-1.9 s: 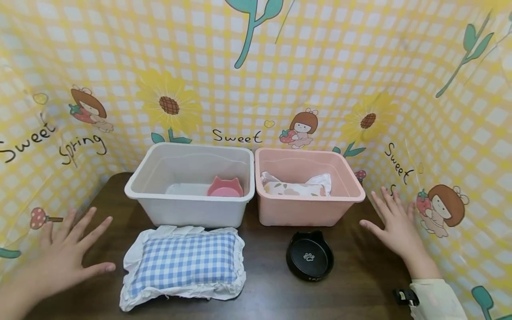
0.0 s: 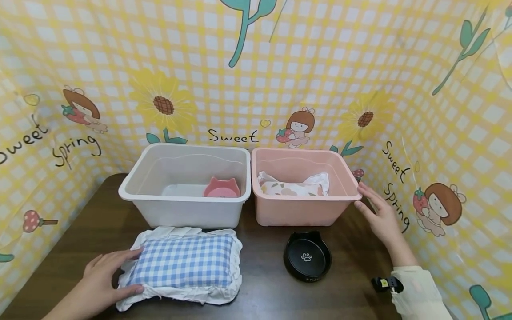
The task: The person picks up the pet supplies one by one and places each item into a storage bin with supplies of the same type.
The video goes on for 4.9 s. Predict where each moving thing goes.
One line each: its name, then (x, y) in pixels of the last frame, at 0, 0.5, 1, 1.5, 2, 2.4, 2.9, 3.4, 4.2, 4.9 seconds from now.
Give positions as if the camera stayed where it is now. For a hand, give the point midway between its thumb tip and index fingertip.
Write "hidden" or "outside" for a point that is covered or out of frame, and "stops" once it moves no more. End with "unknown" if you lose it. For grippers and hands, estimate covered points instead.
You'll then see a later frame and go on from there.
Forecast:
blue gingham pillow with white frill: (182, 264) (184, 265) (185, 265) (185, 260) (198, 244) (216, 192) (249, 161) (274, 153) (298, 163) (304, 179)
left hand: (138, 267) (138, 269) (136, 271) (131, 267) (133, 240) (154, 190) (194, 156) (227, 147) (262, 157) (280, 175)

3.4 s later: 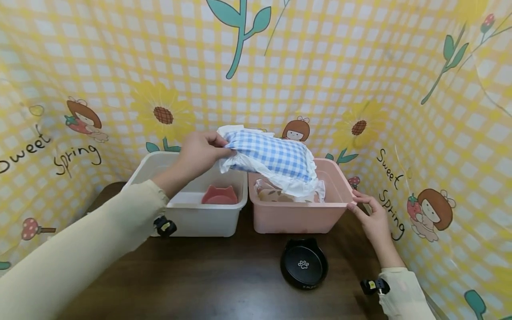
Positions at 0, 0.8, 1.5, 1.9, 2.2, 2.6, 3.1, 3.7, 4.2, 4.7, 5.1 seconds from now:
blue gingham pillow with white frill: (270, 159) (293, 170) (300, 185) (298, 188) (294, 189) stops
black pet bowl with paw print: (303, 264) (303, 264) (303, 264) (303, 264) (303, 264) (303, 264) (303, 264) (303, 264) (303, 264) (303, 263) (290, 266)
left hand: (224, 153) (258, 163) (276, 181) (274, 180) (278, 180) (283, 191) (279, 222) (270, 241) (280, 242) (282, 239) (281, 237)

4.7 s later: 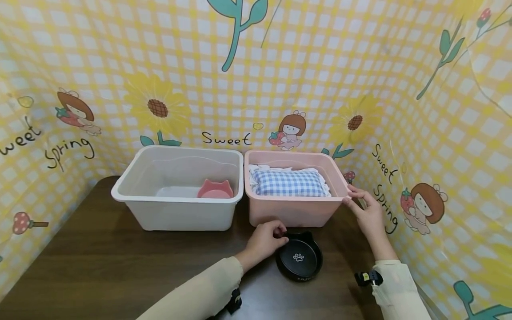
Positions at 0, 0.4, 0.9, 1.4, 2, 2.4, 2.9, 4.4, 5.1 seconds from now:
black pet bowl with paw print: (298, 257) (285, 260) (278, 255) (271, 236) (235, 207) (211, 185) (184, 168) (173, 186) (170, 191)
left hand: (278, 234) (277, 231) (278, 232) (271, 215) (235, 182) (207, 157) (176, 140) (164, 167) (162, 172)

